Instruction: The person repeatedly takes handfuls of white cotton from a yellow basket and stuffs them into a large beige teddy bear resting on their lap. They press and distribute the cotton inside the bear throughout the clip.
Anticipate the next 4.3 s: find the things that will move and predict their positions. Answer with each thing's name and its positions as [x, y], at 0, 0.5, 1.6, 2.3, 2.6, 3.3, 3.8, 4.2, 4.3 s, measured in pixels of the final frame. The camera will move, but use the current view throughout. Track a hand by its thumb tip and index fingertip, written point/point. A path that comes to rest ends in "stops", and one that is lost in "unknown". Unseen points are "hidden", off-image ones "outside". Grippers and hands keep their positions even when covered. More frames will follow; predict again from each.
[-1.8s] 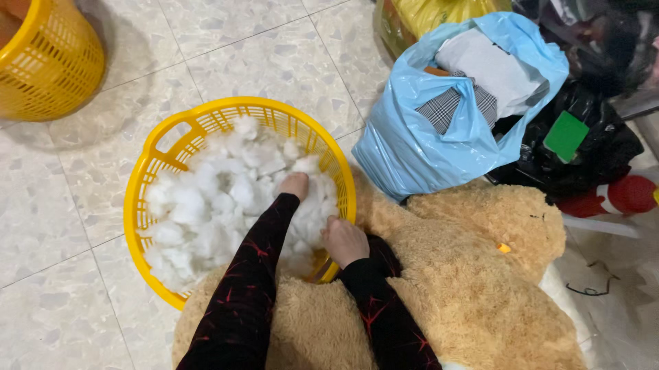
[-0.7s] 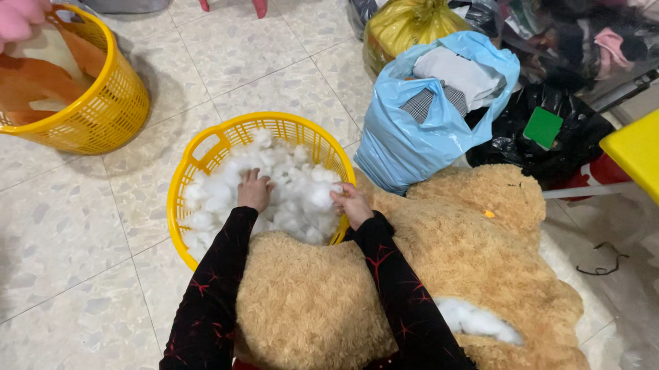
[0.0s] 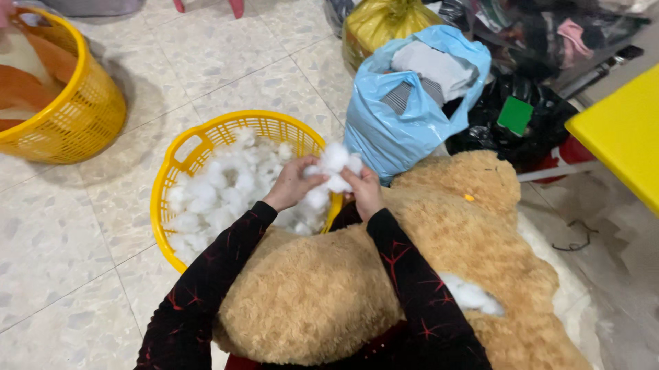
handful of white cotton: [335, 168] [469, 303] [460, 289] [439, 271] [437, 272] hidden hidden hidden hidden
left hand: [327, 180]/[322, 167] [446, 298]/[450, 293] [438, 310]/[447, 274] [441, 310]/[432, 278] [434, 294]/[422, 283] [327, 157]/[325, 153] [307, 193]/[308, 189] [289, 171]/[284, 169] [285, 167]/[280, 164]
right hand: [344, 169]/[340, 167] [482, 307]/[479, 297] [459, 318]/[480, 283] [438, 276]/[448, 285] [447, 275]/[449, 275] [360, 152]/[353, 145] [341, 163]/[338, 160] [315, 171]/[322, 146] [293, 178]/[305, 137]

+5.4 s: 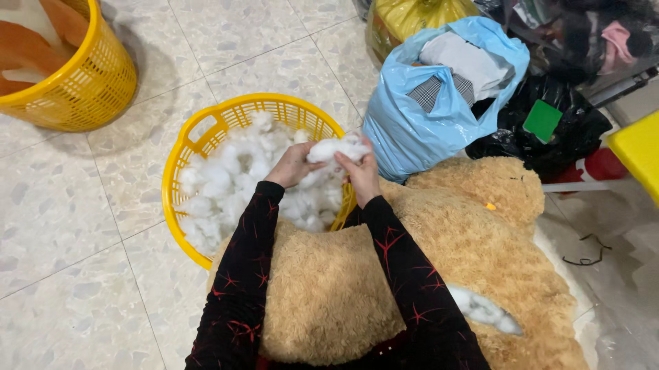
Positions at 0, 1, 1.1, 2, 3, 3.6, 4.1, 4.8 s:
large beige teddy bear: [448, 255] [448, 255] [448, 255] [464, 264] [455, 253] stops
handful of white cotton: [338, 150] [509, 324] [495, 328] [490, 324] hidden hidden hidden hidden
left hand: [326, 165]/[326, 150] [471, 318]/[477, 315] [460, 337]/[458, 329] [451, 348]/[459, 337] [413, 268]/[430, 231] [319, 187]/[297, 175] [302, 159]/[304, 157] [310, 181]/[313, 173]
right hand: [338, 156]/[348, 145] [524, 325]/[527, 316] [503, 341]/[511, 330] outside/[502, 348] [494, 314]/[495, 312] [339, 185]/[343, 182] [341, 181]/[345, 176] [343, 177]/[343, 171]

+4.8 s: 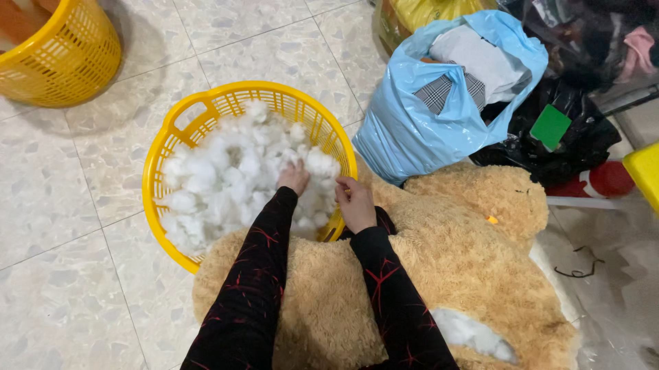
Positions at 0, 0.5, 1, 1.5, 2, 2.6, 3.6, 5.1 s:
handful of white cotton: hidden hidden [317, 177] [334, 177] [397, 227] outside [468, 341] hidden
left hand: [303, 182]/[307, 174] [267, 149]/[267, 145] [249, 144]/[246, 138] [214, 171]/[215, 170] [361, 196]/[360, 166] outside [448, 369]/[452, 319] [319, 190]/[321, 167]
right hand: [338, 188]/[338, 181] [301, 196]/[333, 151] [313, 184]/[313, 179] [351, 178]/[352, 172] [426, 221]/[425, 205] outside outside/[487, 349] [352, 168]/[354, 160]

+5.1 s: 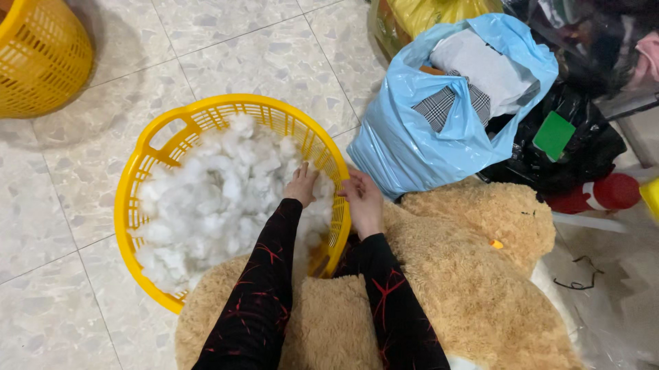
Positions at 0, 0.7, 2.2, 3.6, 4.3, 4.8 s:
large beige teddy bear: [448, 298] [448, 298] [453, 303] [460, 310] stops
handful of white cotton: hidden [333, 197] outside hidden hidden hidden
handful of white cotton: hidden hidden hidden [321, 199] [242, 178] [323, 245]
left hand: [313, 200]/[315, 176] [327, 199]/[330, 185] outside [310, 197]/[307, 192] [220, 166]/[217, 158] [309, 237]/[317, 214]
right hand: [347, 184]/[349, 175] [336, 204]/[341, 187] outside [341, 193]/[347, 175] [316, 228]/[321, 187] [394, 256]/[345, 225]

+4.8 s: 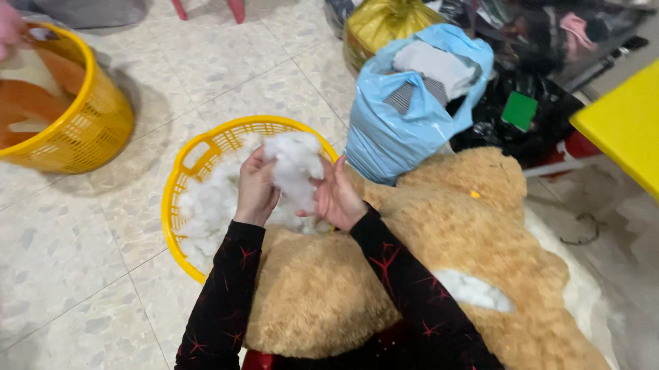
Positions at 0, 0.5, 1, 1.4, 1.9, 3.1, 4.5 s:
large beige teddy bear: [438, 242] [438, 242] [444, 234] [438, 231] [433, 237] [417, 208] [442, 230]
handful of white cotton: [295, 168] [504, 286] [471, 279] [461, 270] [446, 272] hidden hidden
handful of white cotton: hidden hidden hidden hidden hidden [310, 161] [457, 265]
left hand: [283, 161]/[284, 143] [465, 288]/[485, 279] [432, 322]/[456, 294] [448, 290]/[439, 259] [445, 290]/[434, 250] [299, 169]/[305, 161] [439, 283]/[435, 262]
right hand: [342, 161]/[310, 158] [518, 304]/[511, 276] [471, 322]/[462, 297] [475, 299]/[478, 278] [443, 294]/[458, 268] [309, 170]/[312, 145] [461, 299]/[465, 292]

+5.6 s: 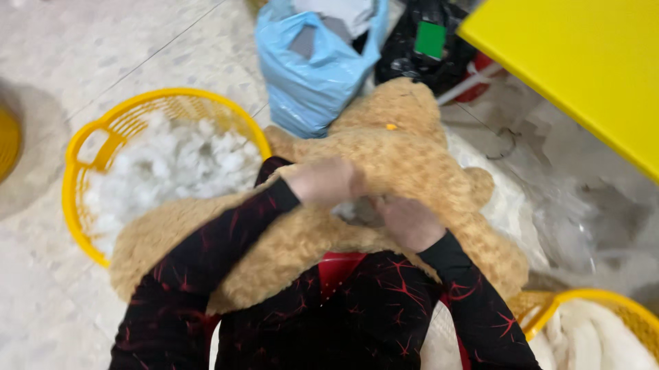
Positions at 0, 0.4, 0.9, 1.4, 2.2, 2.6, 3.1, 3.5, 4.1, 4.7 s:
handful of white cotton: hidden hidden [237, 141] [224, 138] [371, 219] [374, 216] hidden hidden hidden hidden
handful of white cotton: hidden hidden hidden hidden hidden hidden hidden hidden [211, 154] [345, 162]
left hand: [359, 190]/[352, 189] [226, 179]/[212, 172] [242, 160]/[240, 144] [221, 138]/[219, 132] [342, 193]/[336, 185] [353, 195]/[356, 180] [271, 139]/[261, 108] [226, 159]/[215, 145] [203, 163]/[199, 156] [327, 166]/[334, 155]
right hand: [386, 215]/[378, 203] [226, 137]/[225, 123] [261, 149]/[259, 133] [228, 144]/[233, 117] [380, 229]/[378, 216] [371, 249]/[364, 239] [384, 174]/[384, 162] [224, 144]/[229, 137] [225, 149]/[227, 143] [360, 169]/[350, 155]

